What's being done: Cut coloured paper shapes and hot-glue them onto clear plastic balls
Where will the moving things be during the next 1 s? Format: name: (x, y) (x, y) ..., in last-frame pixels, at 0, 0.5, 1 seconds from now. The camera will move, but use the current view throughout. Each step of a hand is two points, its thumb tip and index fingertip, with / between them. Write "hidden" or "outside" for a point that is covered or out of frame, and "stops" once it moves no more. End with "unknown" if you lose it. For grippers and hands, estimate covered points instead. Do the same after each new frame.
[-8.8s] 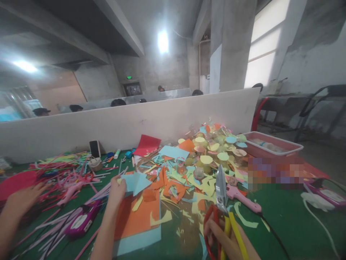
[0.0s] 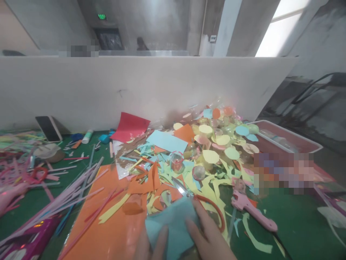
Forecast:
right hand: (184, 216)/(182, 201) (184, 221)/(183, 214) (181, 235)/(178, 219)

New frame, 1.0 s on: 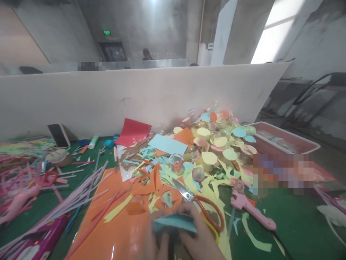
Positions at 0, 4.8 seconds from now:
folded light blue paper stack: (174, 225) (116, 182)
light blue paper sheet: (168, 144) (165, 135)
left hand: (165, 222)/(163, 219) (164, 144)/(166, 144)

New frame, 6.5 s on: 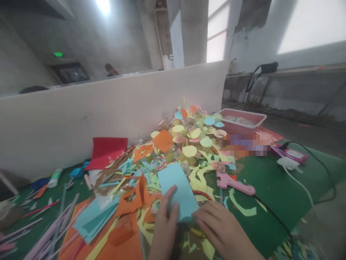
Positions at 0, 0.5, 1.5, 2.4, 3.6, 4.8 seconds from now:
light blue paper sheet: (177, 190) (168, 187) (164, 177) (168, 183) (172, 179) (160, 160)
left hand: (176, 201)/(173, 190) (175, 203)/(164, 188) (171, 190)/(159, 175) (173, 193)/(163, 188) (177, 196)/(171, 199) (158, 190)/(154, 193)
right hand: (199, 218)/(193, 221) (188, 198)/(183, 202) (185, 193)/(183, 200) (183, 195)/(185, 203) (182, 198)/(182, 208) (198, 191)/(195, 197)

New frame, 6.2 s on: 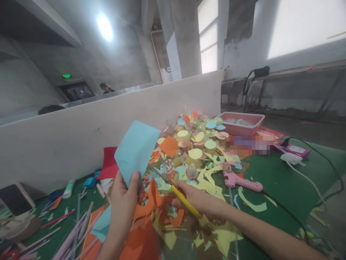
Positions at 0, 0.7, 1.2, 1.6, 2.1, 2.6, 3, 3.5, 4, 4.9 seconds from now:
scissors with red and yellow handles: (176, 191) (184, 197) (185, 194) (185, 194) (185, 194) (190, 193) (190, 193) (189, 192) stops
light blue paper sheet: (136, 152) (150, 151) (154, 152) (157, 153) (158, 153) (171, 158) (172, 161) (174, 161) (177, 164) (178, 166)
left hand: (141, 169)/(135, 173) (150, 171)/(143, 177) (153, 172)/(147, 177) (156, 174)/(150, 177) (157, 174)/(153, 181) (166, 177)/(161, 185) (171, 179)/(164, 186) (172, 178)/(165, 185) (178, 181)/(169, 185) (180, 183)/(171, 190)
right hand: (169, 205)/(174, 195) (172, 208)/(182, 201) (173, 205)/(184, 200) (173, 206)/(185, 203) (175, 205)/(184, 205) (175, 198)/(184, 203) (175, 202)/(177, 203) (174, 201)/(178, 204) (174, 194)/(175, 202) (176, 198)/(175, 204)

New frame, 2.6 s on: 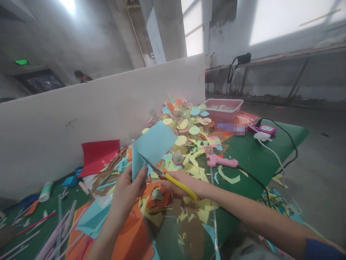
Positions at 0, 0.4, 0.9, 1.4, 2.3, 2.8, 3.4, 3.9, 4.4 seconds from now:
scissors with red and yellow handles: (168, 177) (167, 178) (166, 176) (166, 176) (167, 175) (168, 173) (172, 165) (174, 165) (175, 165)
light blue paper sheet: (152, 147) (155, 149) (158, 148) (162, 150) (163, 153) (157, 158) (158, 169) (158, 178) (154, 175)
left hand: (148, 166)/(143, 175) (153, 167)/(147, 175) (153, 166)/(148, 174) (159, 168)/(152, 173) (162, 169)/(155, 177) (160, 170)/(155, 177) unknown
right hand: (158, 184)/(168, 188) (158, 188)/(161, 189) (157, 188)/(163, 190) (158, 182)/(160, 188) (160, 184)/(160, 190) (157, 178)/(163, 191) (160, 173)/(164, 186) (163, 175)/(170, 179) (162, 173)/(172, 182)

